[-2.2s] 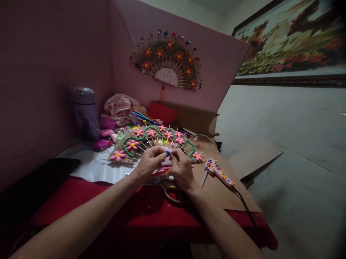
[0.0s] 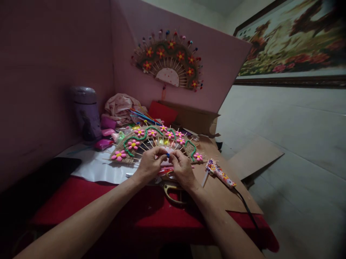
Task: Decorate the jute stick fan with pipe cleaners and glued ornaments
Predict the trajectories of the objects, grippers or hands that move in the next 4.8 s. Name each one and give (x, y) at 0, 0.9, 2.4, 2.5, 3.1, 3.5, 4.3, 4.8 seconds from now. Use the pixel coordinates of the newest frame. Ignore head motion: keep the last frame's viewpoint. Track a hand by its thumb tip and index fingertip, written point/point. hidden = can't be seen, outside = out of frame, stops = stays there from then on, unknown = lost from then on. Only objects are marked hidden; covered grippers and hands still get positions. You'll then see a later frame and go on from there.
right hand: (171, 154)/(169, 160) (167, 157)/(166, 160) (172, 155)/(170, 156) (171, 156)/(169, 157) (169, 154)/(167, 152) (170, 155)/(168, 152) (170, 157)/(172, 158) (170, 159)/(172, 159)

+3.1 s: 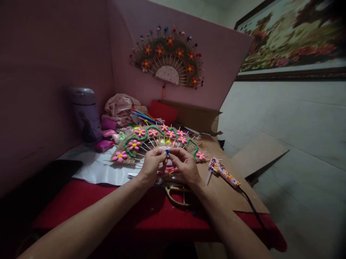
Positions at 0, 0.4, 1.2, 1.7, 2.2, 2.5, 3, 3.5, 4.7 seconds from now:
right hand: (171, 153)/(169, 152) (171, 154)/(170, 152) (171, 157)/(173, 158) (171, 159)/(174, 159) (170, 157)/(171, 157) (172, 154)/(172, 156) (171, 155)/(171, 156) (172, 153)/(172, 155) (171, 158)/(171, 159)

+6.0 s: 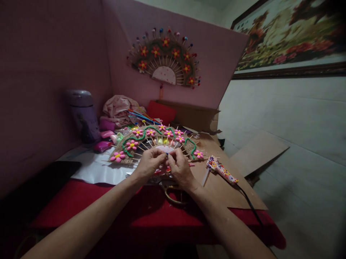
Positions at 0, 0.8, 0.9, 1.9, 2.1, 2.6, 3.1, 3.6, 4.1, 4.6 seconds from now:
left hand: (170, 155)/(167, 159) (164, 150)/(163, 158) (165, 150)/(166, 156) (169, 155)/(167, 155) (166, 151)/(164, 156) (167, 155)/(167, 157) (169, 156)/(168, 157) (168, 155)/(169, 154) (169, 155)/(170, 153) (169, 155)/(168, 155)
right hand: (169, 155)/(169, 158) (170, 152)/(172, 156) (170, 152)/(172, 156) (166, 156)/(166, 158) (166, 156)/(164, 158) (168, 154)/(167, 154) (168, 153)/(167, 155) (168, 156)/(166, 156) (171, 155)/(167, 153) (188, 152)/(184, 156)

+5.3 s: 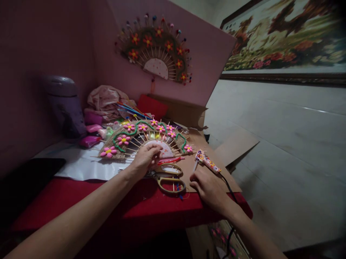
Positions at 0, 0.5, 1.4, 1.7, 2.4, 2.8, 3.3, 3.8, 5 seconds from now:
floral-patterned hot glue gun: (207, 161) (207, 161) (207, 161) (207, 161) (207, 161) (207, 161) (207, 161) (207, 161) (223, 153)
left hand: (163, 148)/(161, 150) (164, 148)/(164, 152) (159, 144)/(159, 144) (160, 145)/(161, 143) (160, 144)/(161, 146) (160, 149)/(158, 148) (160, 146)/(160, 146) (160, 149)/(161, 143) (159, 146)/(157, 143)
right hand: (194, 183)/(193, 185) (164, 147)/(162, 149) (160, 147)/(157, 145) (163, 145)/(159, 144) (161, 147)/(162, 150) (160, 151)/(160, 153) (162, 148)/(161, 149) (161, 149)/(160, 147) (214, 156)/(212, 164)

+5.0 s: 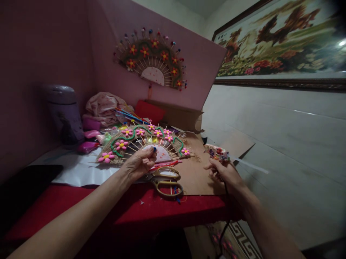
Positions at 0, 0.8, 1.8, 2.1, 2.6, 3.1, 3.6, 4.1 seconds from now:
floral-patterned hot glue gun: (218, 155) (176, 161) stops
right hand: (210, 159)/(208, 166) (168, 166)/(166, 177) (169, 165)/(167, 175) (169, 165)/(167, 175) (168, 165)/(166, 173) stops

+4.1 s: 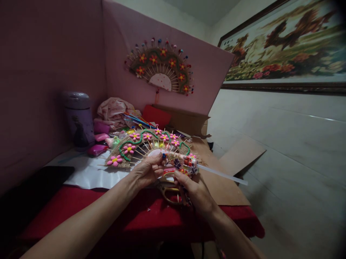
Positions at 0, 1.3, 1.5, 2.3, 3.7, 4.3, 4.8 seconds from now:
blue pipe cleaner piece: (164, 156) (164, 156) (164, 156) (164, 156) (164, 156) (163, 154) (121, 130)
floral-patterned hot glue gun: (185, 166) (185, 167) (185, 167) (185, 167) (207, 159) (217, 171) (221, 176)
left hand: (165, 156)/(165, 154) (165, 155)/(164, 155) (165, 155)/(164, 155) (165, 155)/(165, 155) (165, 155)/(162, 156) (163, 154)/(161, 154) (121, 129)/(118, 130)
right hand: (177, 171)/(173, 179) (176, 172)/(174, 181) (176, 172)/(174, 181) (176, 170)/(174, 180) (198, 160)/(192, 165) (217, 177)/(214, 168) (154, 156)/(151, 154)

